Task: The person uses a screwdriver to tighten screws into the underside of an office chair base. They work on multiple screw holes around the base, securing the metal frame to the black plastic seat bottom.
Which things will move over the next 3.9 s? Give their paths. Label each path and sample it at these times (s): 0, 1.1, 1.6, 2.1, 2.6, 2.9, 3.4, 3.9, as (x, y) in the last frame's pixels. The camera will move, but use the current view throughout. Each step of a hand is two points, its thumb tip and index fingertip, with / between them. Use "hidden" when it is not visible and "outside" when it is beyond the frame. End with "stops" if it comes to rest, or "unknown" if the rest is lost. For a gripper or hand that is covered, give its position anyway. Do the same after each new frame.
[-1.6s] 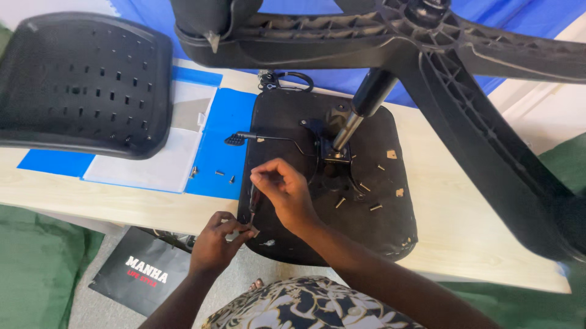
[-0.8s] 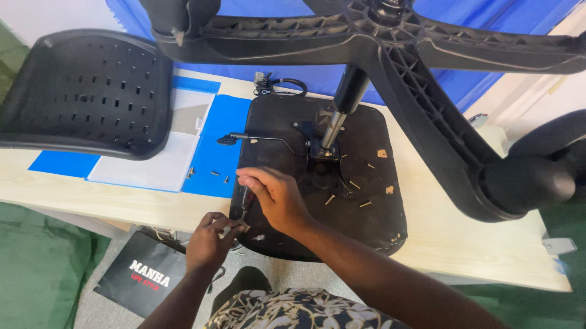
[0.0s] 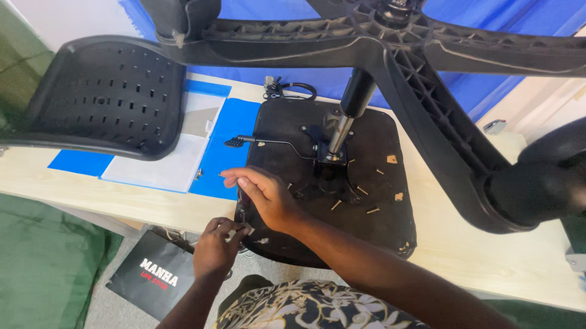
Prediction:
right hand: (243, 179)/(225, 175) (242, 183)/(247, 168) (248, 177)/(240, 166) (248, 201)/(262, 199) (255, 201)/(267, 191) (252, 203)/(258, 186) (249, 193)/(245, 192) (229, 196)/(233, 175)

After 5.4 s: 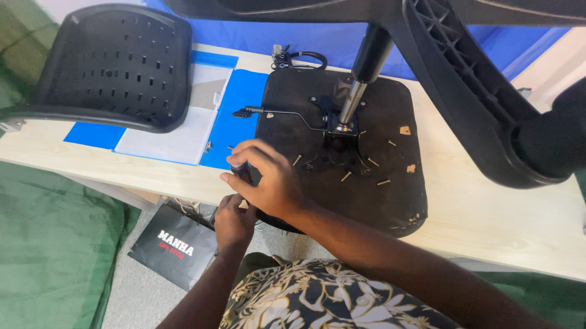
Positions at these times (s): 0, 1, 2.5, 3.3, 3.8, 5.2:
left hand: (256, 202)/(248, 196) (256, 200)/(249, 197) (255, 203)/(249, 198) (256, 201)/(243, 184) (259, 204)/(234, 174) (256, 202)/(245, 189)
right hand: (227, 177)/(235, 163) (248, 165)/(239, 146) (237, 175)/(234, 161) (241, 168)/(237, 157) (239, 173)/(237, 159) (251, 162)/(241, 145)

